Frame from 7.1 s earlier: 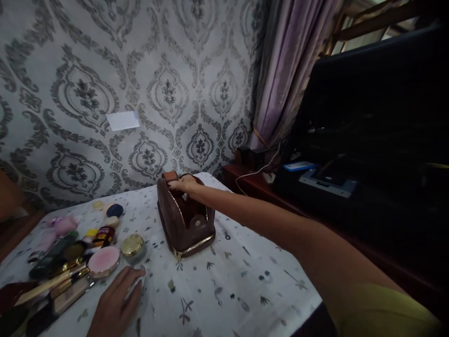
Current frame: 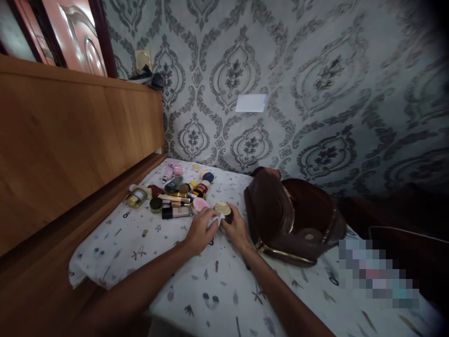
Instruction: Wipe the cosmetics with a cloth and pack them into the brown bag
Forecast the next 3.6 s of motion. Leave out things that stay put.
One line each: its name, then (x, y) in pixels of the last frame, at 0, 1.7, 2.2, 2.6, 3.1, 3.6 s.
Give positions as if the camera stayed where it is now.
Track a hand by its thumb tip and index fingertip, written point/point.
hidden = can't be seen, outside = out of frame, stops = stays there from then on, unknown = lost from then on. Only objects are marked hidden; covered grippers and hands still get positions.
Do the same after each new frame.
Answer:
frosted jar with gold lid: (222, 212) (219, 221) (217, 227) (217, 222) (216, 226) (218, 227)
white wiping cloth: (217, 220) (207, 223) stops
left hand: (217, 219)/(221, 218) (212, 213)/(214, 208) (217, 211)/(220, 212) unknown
right hand: (220, 216)/(225, 203) (210, 232)/(220, 209) (213, 240)/(215, 216) (217, 230)/(220, 208) (213, 241)/(215, 213) (221, 241)/(217, 213)

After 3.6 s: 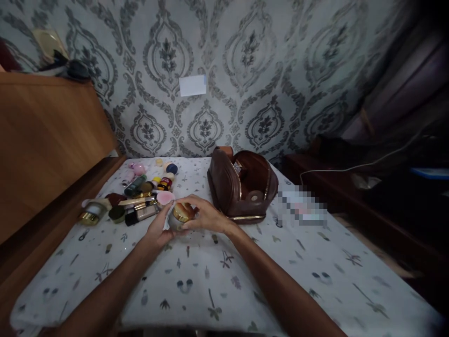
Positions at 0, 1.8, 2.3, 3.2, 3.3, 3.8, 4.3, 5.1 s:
frosted jar with gold lid: (181, 215) (184, 198) (186, 201) (187, 203) (183, 207) (184, 208) (184, 208) (184, 201)
white wiping cloth: (169, 216) hidden (173, 220) (169, 207) (166, 206) (193, 213) (169, 209) (182, 230)
right hand: (181, 228)/(175, 203) (183, 205)/(190, 189) (185, 204)/(189, 192) (180, 212)/(189, 196) (179, 217)/(186, 200) (184, 221)/(182, 207) (177, 219)/(182, 203) (178, 212)/(184, 195)

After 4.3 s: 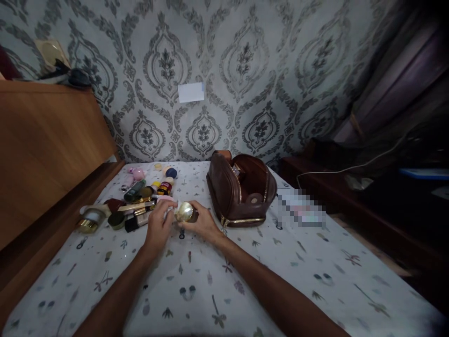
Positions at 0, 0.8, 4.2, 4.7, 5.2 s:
frosted jar with gold lid: (185, 213) (185, 205) hidden (237, 177) hidden
white wiping cloth: (170, 213) (184, 235) (190, 231) stops
left hand: (172, 209)/(178, 208) (194, 223)/(190, 218) stops

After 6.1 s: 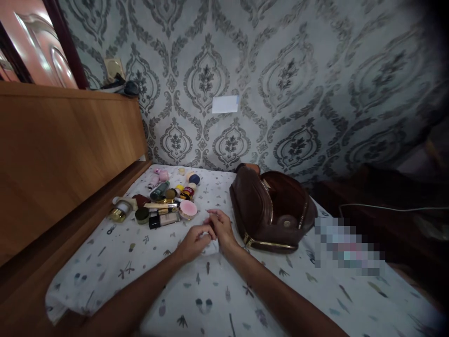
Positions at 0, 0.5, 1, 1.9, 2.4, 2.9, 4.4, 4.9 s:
white wiping cloth: (210, 245) (216, 249) (217, 248) (218, 249) (213, 245) (145, 180) (137, 185) (181, 195)
dark red bottle with white cap: (140, 199) (140, 199) (140, 199) (140, 199) (140, 199) hidden (144, 196) (192, 214)
left hand: (213, 239)/(214, 242) (214, 243)/(220, 247) (214, 241)/(224, 245) (214, 243)/(223, 246) (213, 249)/(223, 254) (142, 180)/(149, 179) (146, 183)/(144, 181) (190, 196)/(190, 194)
right hand: (210, 214)/(208, 212) (194, 182)/(200, 181) (192, 178)/(199, 175) (191, 179)/(195, 177) (184, 219)/(187, 203) (186, 218)/(190, 202) (190, 213)/(191, 202) (184, 226)/(187, 206)

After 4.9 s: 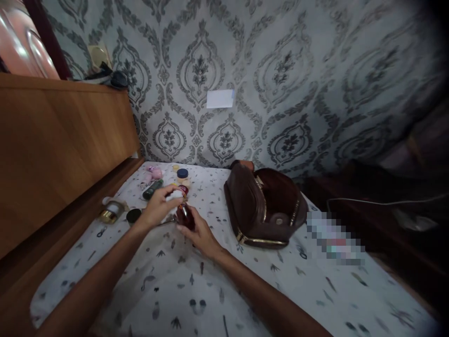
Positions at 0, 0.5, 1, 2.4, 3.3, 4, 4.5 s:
white wiping cloth: (174, 196) (197, 221) (191, 228) (200, 232) (206, 223) (208, 226) (226, 244)
dark red bottle with white cap: (185, 215) (207, 232) (209, 237) (212, 236) (217, 226) (220, 231) (229, 222)
left hand: (184, 197)/(183, 194) (208, 208)/(200, 214) (206, 211)/(200, 208) (202, 214)/(207, 213) (206, 220)/(212, 213) (210, 228)/(222, 218) (219, 246)/(238, 245)
right hand: (178, 227)/(181, 205) (203, 243)/(202, 221) (204, 248)/(201, 226) (216, 226)/(202, 227) (214, 227)/(208, 225) (229, 220)/(213, 229) (236, 214)/(224, 221)

